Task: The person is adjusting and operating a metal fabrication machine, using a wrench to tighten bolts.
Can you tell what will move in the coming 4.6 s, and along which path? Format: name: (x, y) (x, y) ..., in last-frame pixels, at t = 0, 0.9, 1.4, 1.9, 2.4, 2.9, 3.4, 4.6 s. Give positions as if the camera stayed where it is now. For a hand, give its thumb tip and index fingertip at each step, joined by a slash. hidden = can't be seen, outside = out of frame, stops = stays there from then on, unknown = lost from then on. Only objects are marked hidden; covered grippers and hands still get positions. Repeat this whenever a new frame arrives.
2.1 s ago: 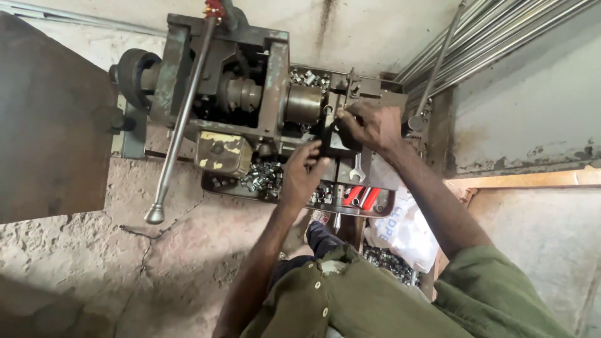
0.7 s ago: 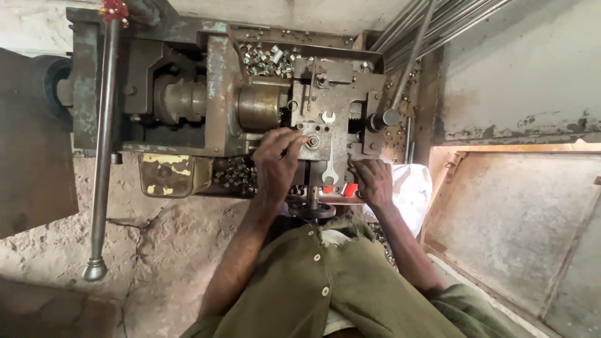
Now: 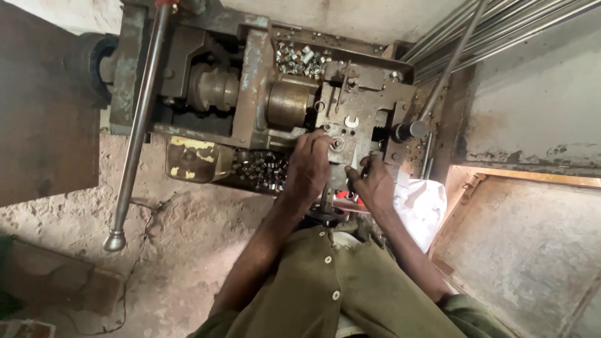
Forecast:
silver double open-ended wrench: (353, 150) (379, 168) (329, 178) (318, 176) (315, 179) (298, 167) (307, 183) (330, 177)
left hand: (323, 149)/(328, 138) (313, 145)/(308, 130) (313, 143)/(323, 118) (306, 149)/(320, 120) (307, 152)/(321, 123) (313, 149)/(320, 124) stops
right hand: (348, 168)/(367, 164) (374, 178)/(360, 178) (324, 188)/(315, 197) (304, 182)/(296, 188) (298, 177)/(289, 187) (266, 150)/(257, 168) (297, 187)/(295, 210) (319, 169)/(311, 191)

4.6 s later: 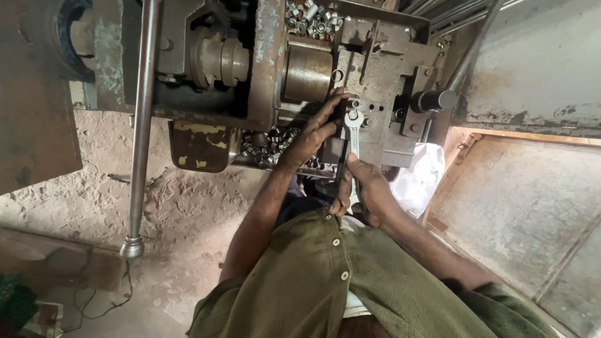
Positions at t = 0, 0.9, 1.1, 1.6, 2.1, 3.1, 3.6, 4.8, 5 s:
silver double open-ended wrench: (355, 155) (326, 153) (320, 152) (322, 146) (416, 119) (404, 91) (402, 98) (394, 95) (396, 92)
left hand: (336, 127)/(345, 95) (329, 123)/(345, 94) (323, 123)/(343, 94) (320, 116)/(343, 93) (339, 119)/(344, 89) (336, 112)/(346, 81) (336, 115)/(345, 87) (338, 106)/(341, 80) (343, 105)/(341, 77)
right hand: (354, 153)/(346, 177) (307, 148)/(311, 169) (298, 146)/(300, 153) (302, 134)/(299, 159) (400, 118)/(409, 114) (398, 96)/(389, 98) (394, 102)/(386, 106) (388, 101)/(382, 103) (387, 98)/(384, 100)

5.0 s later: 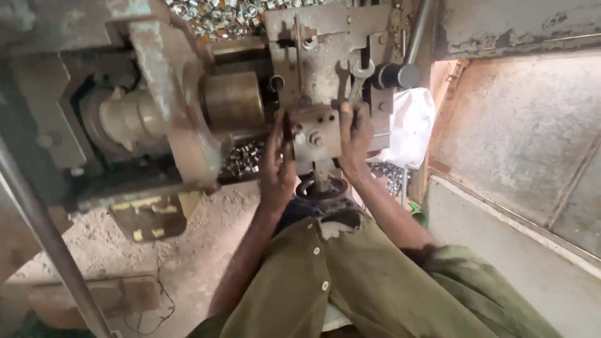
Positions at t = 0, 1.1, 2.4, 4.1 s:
silver double open-ended wrench: (355, 96) (368, 148) hidden hidden
long steel lever with ball end and red cloth: (45, 239) (45, 239) (45, 239) (82, 164)
left hand: (293, 143)/(281, 112) (274, 263)/(270, 255) (208, 296)/(209, 287) (107, 264)/(110, 284)
right hand: (347, 107)/(345, 106) (371, 159)/(377, 147) (461, 87)/(466, 73) unknown

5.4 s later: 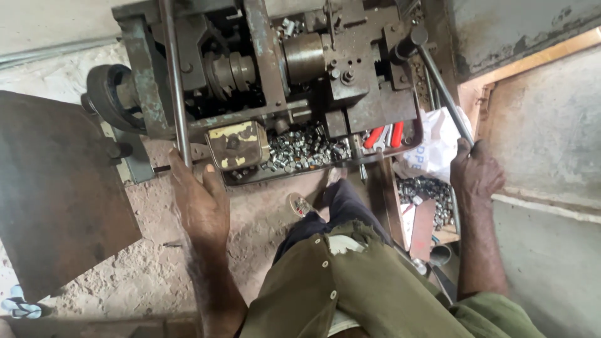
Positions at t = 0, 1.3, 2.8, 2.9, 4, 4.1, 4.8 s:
long steel lever with ball end and red cloth: (176, 80) (177, 112) (224, 100) (230, 102) (236, 108) (234, 114) (218, 120)
steel lever handle with cylindrical hub: (451, 108) (438, 85) (440, 98) (440, 99) (454, 105) stops
left hand: (210, 169)/(168, 151) (197, 182)/(178, 179) (206, 176)/(204, 173) (215, 180)/(209, 175) (214, 178)/(200, 169) (219, 181)/(206, 175) (221, 183)/(204, 168)
right hand: (462, 139)/(473, 152) (417, 75)/(429, 69) (414, 83)/(417, 74) (410, 83)/(419, 82) (425, 78)/(443, 79) (425, 76)/(441, 77) (422, 75)/(440, 74)

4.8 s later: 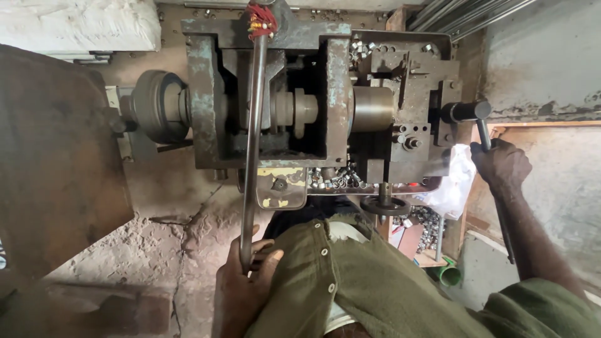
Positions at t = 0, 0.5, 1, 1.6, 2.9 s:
long steel lever with ball end and red cloth: (254, 141) (249, 144) (245, 149) (247, 149) (262, 159)
left hand: (277, 254)/(256, 229) (273, 252)/(256, 229) (269, 250)/(262, 238) (262, 250)/(254, 238) (256, 260)/(247, 246)
right hand: (474, 146)/(490, 149) (473, 147)/(485, 152) (472, 152)/(476, 144) (461, 149)/(478, 145) (486, 182)/(489, 176)

